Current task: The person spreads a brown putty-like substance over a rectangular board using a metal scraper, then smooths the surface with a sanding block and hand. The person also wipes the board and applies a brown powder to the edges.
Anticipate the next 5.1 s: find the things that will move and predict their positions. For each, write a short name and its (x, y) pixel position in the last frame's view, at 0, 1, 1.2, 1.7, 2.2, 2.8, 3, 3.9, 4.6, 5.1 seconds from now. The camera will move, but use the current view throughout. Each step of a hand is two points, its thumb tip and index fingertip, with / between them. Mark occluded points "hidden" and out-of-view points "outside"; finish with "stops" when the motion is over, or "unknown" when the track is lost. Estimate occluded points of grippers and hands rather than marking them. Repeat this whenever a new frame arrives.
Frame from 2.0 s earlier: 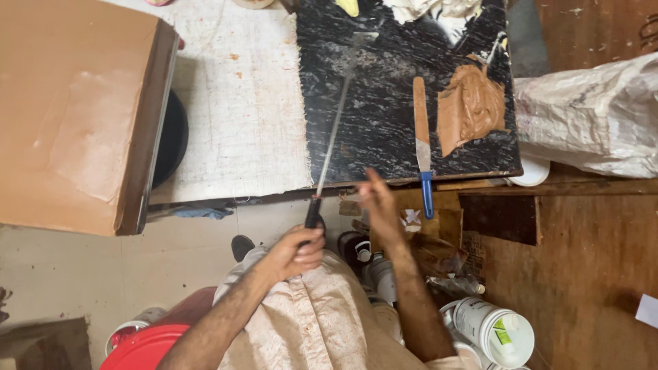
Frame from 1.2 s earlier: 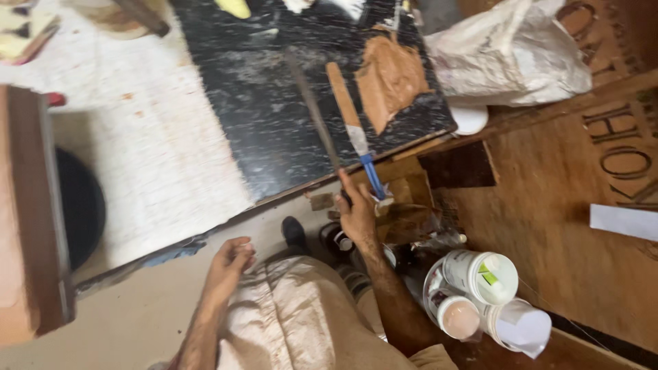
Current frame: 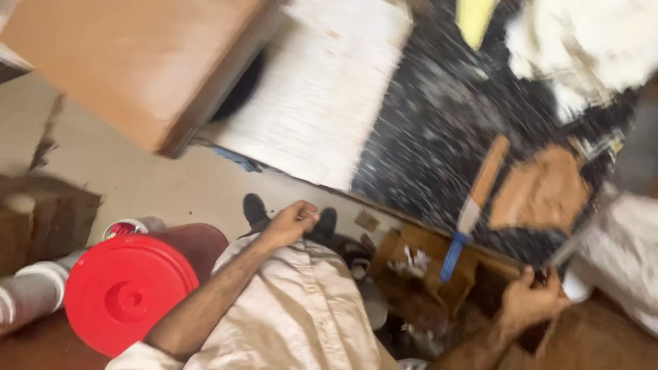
long black-handled knife: (571, 245) (529, 219) stops
brown-coated rectangular block: (144, 57) (174, 51) (175, 45) outside outside outside outside outside (132, 0) outside
cream triangular scraper: hidden outside outside outside outside (300, 6) (263, 78) (207, 132) (281, 16) outside
clear plastic piece with dark smears: hidden outside outside outside outside (307, 11) (273, 81) (287, 37) (312, 8) (312, 8)
left hand: (316, 217)/(315, 213) (199, 80)/(185, 55) (207, 81)/(196, 58) (198, 80)/(189, 60) (198, 80)/(191, 63) (185, 91)/(180, 79) (195, 112)/(196, 103) (198, 142)/(209, 148) (90, 101)/(84, 74) (77, 82)/(80, 62)
right hand: (525, 266)/(546, 264) (269, 106)/(294, 89) (262, 102)/(289, 84) (273, 102)/(301, 90) (324, 7)/(336, 9) (328, 37)/(328, 35) (287, 107)/(291, 106) (286, 82)/(295, 73) (301, 46)/(303, 44) outside

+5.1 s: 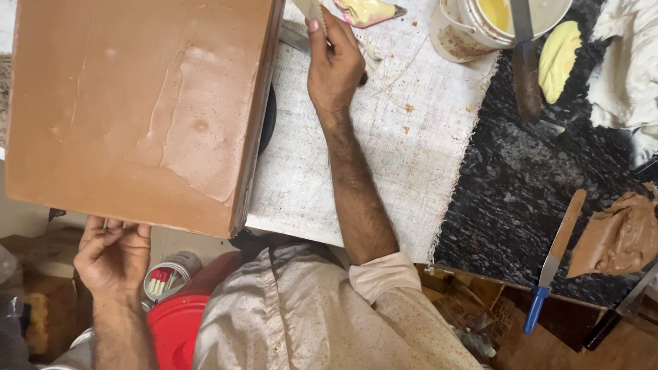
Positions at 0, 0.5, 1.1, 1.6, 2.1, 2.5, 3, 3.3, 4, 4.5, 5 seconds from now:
brown-coated rectangular block: (139, 103) (137, 117) (129, 146) (139, 121) (135, 95) (126, 98) (128, 115) (141, 117) (146, 99) (145, 83) (122, 100)
cream triangular scraper: (311, 10) (275, 67) (239, 272) (502, 254) (358, 86) (307, 82) (262, 225) (289, 274) (441, 199) (284, 18) (237, 159)
left hand: (116, 230)/(109, 201) (119, 238)/(111, 202) (124, 245)/(108, 203) (169, 256)/(164, 228) (168, 250)/(166, 200) (184, 249)/(174, 199) (195, 241)/(186, 194) (205, 241)/(199, 199) (120, 238)/(123, 207) (120, 232)/(108, 190) (134, 236)/(115, 192)
right hand: (317, 26)/(319, 7) (287, 84)/(286, 60) (270, 272)/(266, 258) (501, 249)/(502, 239) (369, 110)/(373, 89) (321, 109)/(323, 88) (289, 242)/(286, 224) (321, 276)/(310, 272) (443, 206)/(445, 193) (299, 50)/(301, 29) (266, 184)/(265, 167)

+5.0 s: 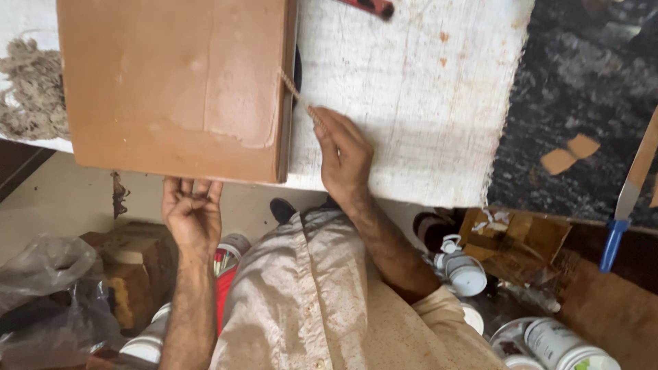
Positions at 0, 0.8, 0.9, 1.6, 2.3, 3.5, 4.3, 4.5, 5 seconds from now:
brown-coated rectangular block: (175, 72) (215, 96) (199, 73) (164, 58) (169, 73) (230, 62) (243, 66) (232, 57) (253, 37)
cream triangular scraper: (295, 92) (549, 177) (528, 184) outside (301, 173) (541, 220) (573, 203) (579, 194) (537, 15)
left hand: (202, 199)/(180, 159) (237, 213)/(236, 184) (217, 199)/(219, 174) (214, 200)/(196, 154) (236, 193)/(214, 147) (275, 160)/(268, 118) (276, 160)/(263, 122) (279, 157)/(268, 124) (345, 188)/(333, 155)
right hand: (319, 128)/(316, 111) (559, 205)/(568, 195) (538, 213)/(544, 201) (345, 19)/outside (336, 203)/(327, 190) (548, 248)/(548, 237) (571, 232)/(580, 213) (600, 222)/(604, 208) (586, 180)/(625, 177)

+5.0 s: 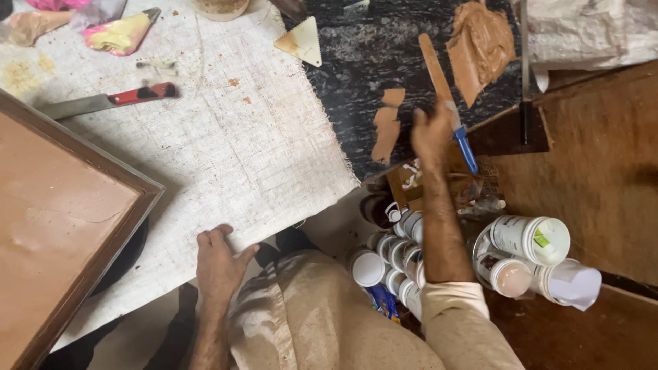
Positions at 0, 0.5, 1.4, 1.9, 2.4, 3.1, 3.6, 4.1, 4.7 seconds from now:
brown-coated rectangular block: (51, 216) (51, 216) (51, 216) (51, 216) (51, 216) (51, 216) (51, 216) (51, 216) outside
blue-handled spatula: (447, 103) (470, 98) (405, 176) (455, 96) (440, 112) (443, 96) (404, 137) (466, 108) (425, 98)
left hand: (257, 247)/(227, 229) (249, 239)/(224, 226) (251, 228)/(230, 215) (236, 224)/(225, 215) (241, 224)/(229, 213) (244, 226)/(232, 215) (240, 231)/(232, 221) (247, 249)/(236, 239) (136, 315)/(99, 294)
right hand: (417, 113)/(438, 94) (462, 141)/(460, 137) (435, 201)/(431, 184) (463, 138)/(457, 112) (453, 150)/(449, 130) (450, 131)/(450, 116) (425, 168)/(423, 149) (446, 139)/(452, 125) (242, 198)/(236, 178)

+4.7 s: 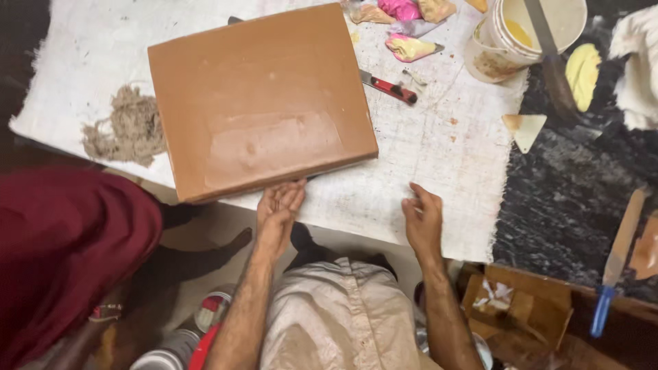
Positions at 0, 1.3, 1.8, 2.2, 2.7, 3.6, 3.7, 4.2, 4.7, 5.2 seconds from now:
brown-coated rectangular block: (262, 103) (258, 126) (290, 126) (277, 126) (280, 114) (262, 139) (259, 142) (282, 144) (278, 134) (264, 122)
left hand: (293, 215)/(288, 185) (283, 231)/(288, 190) (257, 233)/(257, 202) (264, 237)/(260, 203) (253, 230)/(256, 197) (259, 228)/(267, 196) (258, 230)/(267, 199) (241, 240)/(246, 215) (245, 243)/(241, 211) (257, 226)/(255, 189)
right hand: (407, 202)/(413, 185) (329, 179)/(316, 177) (498, 200)/(525, 191) (554, 254)/(605, 266) (394, 135)/(383, 129) (342, 154)/(326, 152) (328, 177)/(314, 178) (369, 242)/(377, 214) (538, 249)/(579, 261) (428, 178)/(429, 169)

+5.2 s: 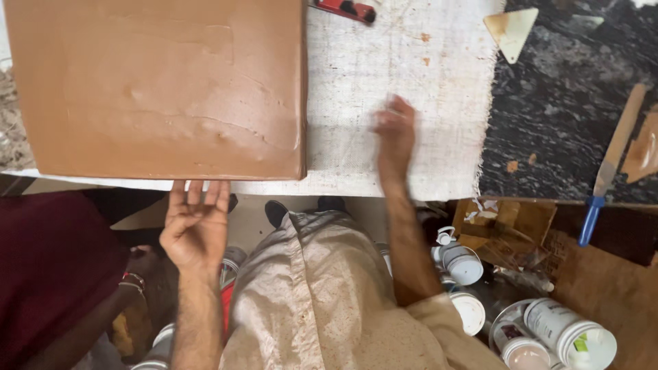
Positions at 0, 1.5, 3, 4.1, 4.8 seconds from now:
brown-coated rectangular block: (164, 77) (227, 78) (203, 89) (209, 76) (255, 53)
left hand: (196, 216)/(184, 168) (213, 213)/(198, 164) (206, 236)/(200, 185) (233, 214)/(218, 164) (332, 192)/(334, 170)
right hand: (397, 112)/(399, 100) (445, 173)/(464, 165) (348, 4)/outside (290, 202)/(290, 176) (535, 164)/(561, 196)

